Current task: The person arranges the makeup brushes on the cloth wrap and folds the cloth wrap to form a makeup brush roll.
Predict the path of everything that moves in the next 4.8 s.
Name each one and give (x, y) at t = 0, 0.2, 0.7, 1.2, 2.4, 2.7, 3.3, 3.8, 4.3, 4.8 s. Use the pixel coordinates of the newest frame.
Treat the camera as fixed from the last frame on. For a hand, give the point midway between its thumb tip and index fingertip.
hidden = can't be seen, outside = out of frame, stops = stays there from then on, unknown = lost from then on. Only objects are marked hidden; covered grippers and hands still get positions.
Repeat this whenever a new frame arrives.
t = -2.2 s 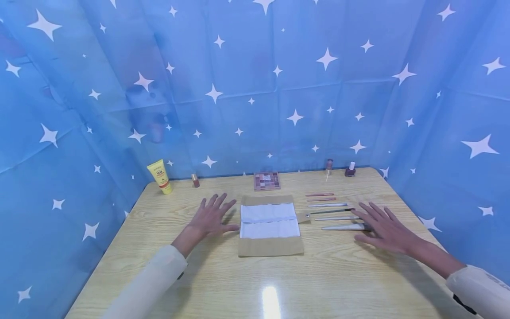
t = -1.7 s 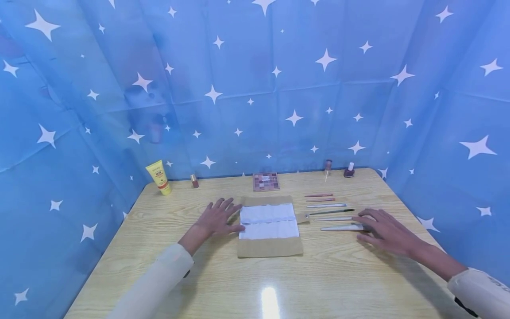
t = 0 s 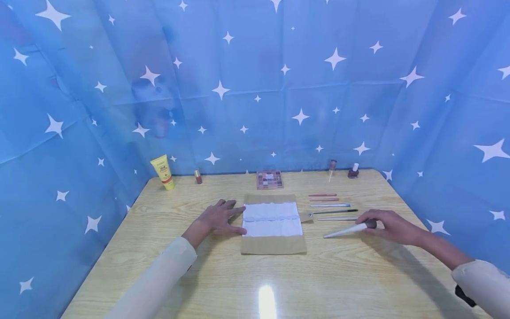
large white powder brush: (351, 230) (352, 225) (350, 214) (331, 211) (280, 194) (271, 193) (257, 191) (252, 195) (249, 203) (250, 211)
right hand: (369, 229) (368, 223) (363, 202) (339, 194) (288, 179) (279, 178) (264, 177) (259, 183) (257, 193) (257, 201)

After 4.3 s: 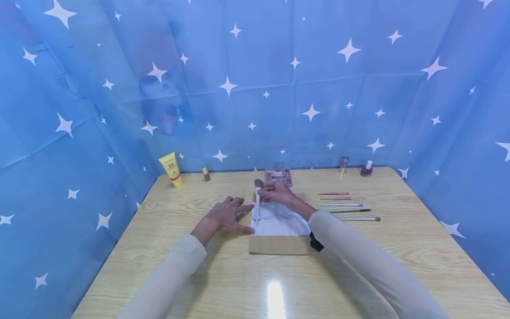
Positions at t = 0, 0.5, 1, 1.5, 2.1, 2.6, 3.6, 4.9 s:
large white powder brush: (257, 202) (259, 211) (259, 218) (258, 223) stops
right hand: (265, 192) (265, 200) (268, 208) (267, 214) (270, 215) (279, 214) (312, 205) (370, 212)

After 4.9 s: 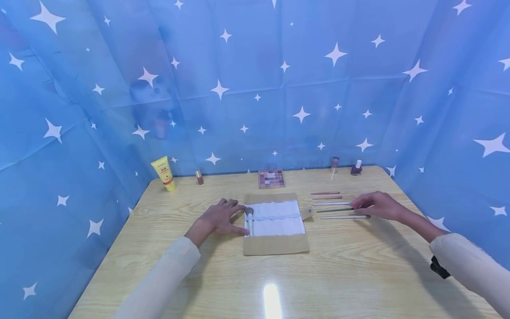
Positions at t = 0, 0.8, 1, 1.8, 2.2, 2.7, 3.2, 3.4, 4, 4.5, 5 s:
thin white makeup brush: (346, 217) (346, 216) (347, 217) (340, 210) (339, 208) (322, 204) (301, 195) (293, 192) (269, 188) (260, 190) (260, 197)
right hand: (360, 209) (372, 219) (373, 220) (364, 198) (352, 187) (331, 181) (309, 173) (300, 170) (277, 167) (267, 171) (265, 177)

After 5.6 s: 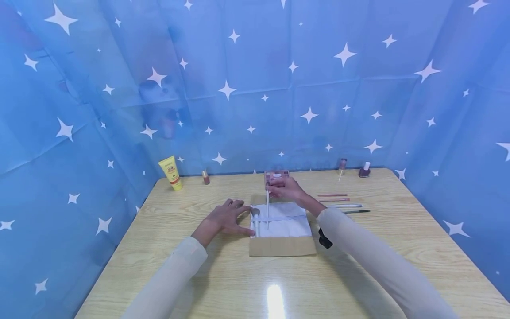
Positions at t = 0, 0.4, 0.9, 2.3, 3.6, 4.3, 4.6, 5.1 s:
thin white makeup brush: (268, 206) (268, 209) (267, 211) (268, 224) stops
right hand: (274, 187) (274, 189) (272, 191) (274, 215) (303, 208) (337, 203) (354, 203) (368, 206)

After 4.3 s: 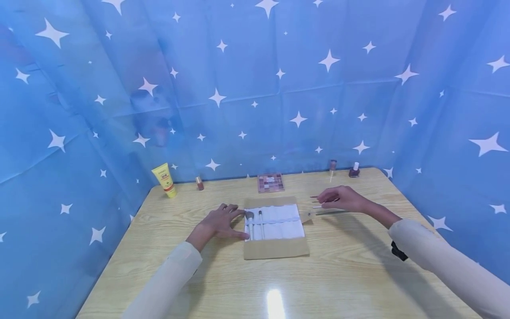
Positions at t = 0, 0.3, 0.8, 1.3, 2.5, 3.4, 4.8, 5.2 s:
thin dark green makeup brush: (336, 213) (336, 213) (336, 213) (333, 211) (330, 200) (336, 200) (285, 197) (275, 198)
right hand: (327, 203) (343, 202) (358, 205) (359, 210) (357, 198) (350, 181) (291, 179) (280, 182)

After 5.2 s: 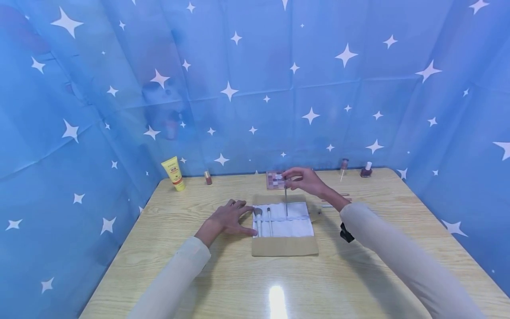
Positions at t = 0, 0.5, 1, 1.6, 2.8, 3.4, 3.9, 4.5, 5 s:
thin dark green makeup brush: (286, 197) (279, 198) (279, 201) (280, 215) (282, 224) stops
right hand: (291, 180) (284, 182) (283, 185) (283, 198) (288, 215) (298, 212) (316, 204) (341, 197) (357, 197)

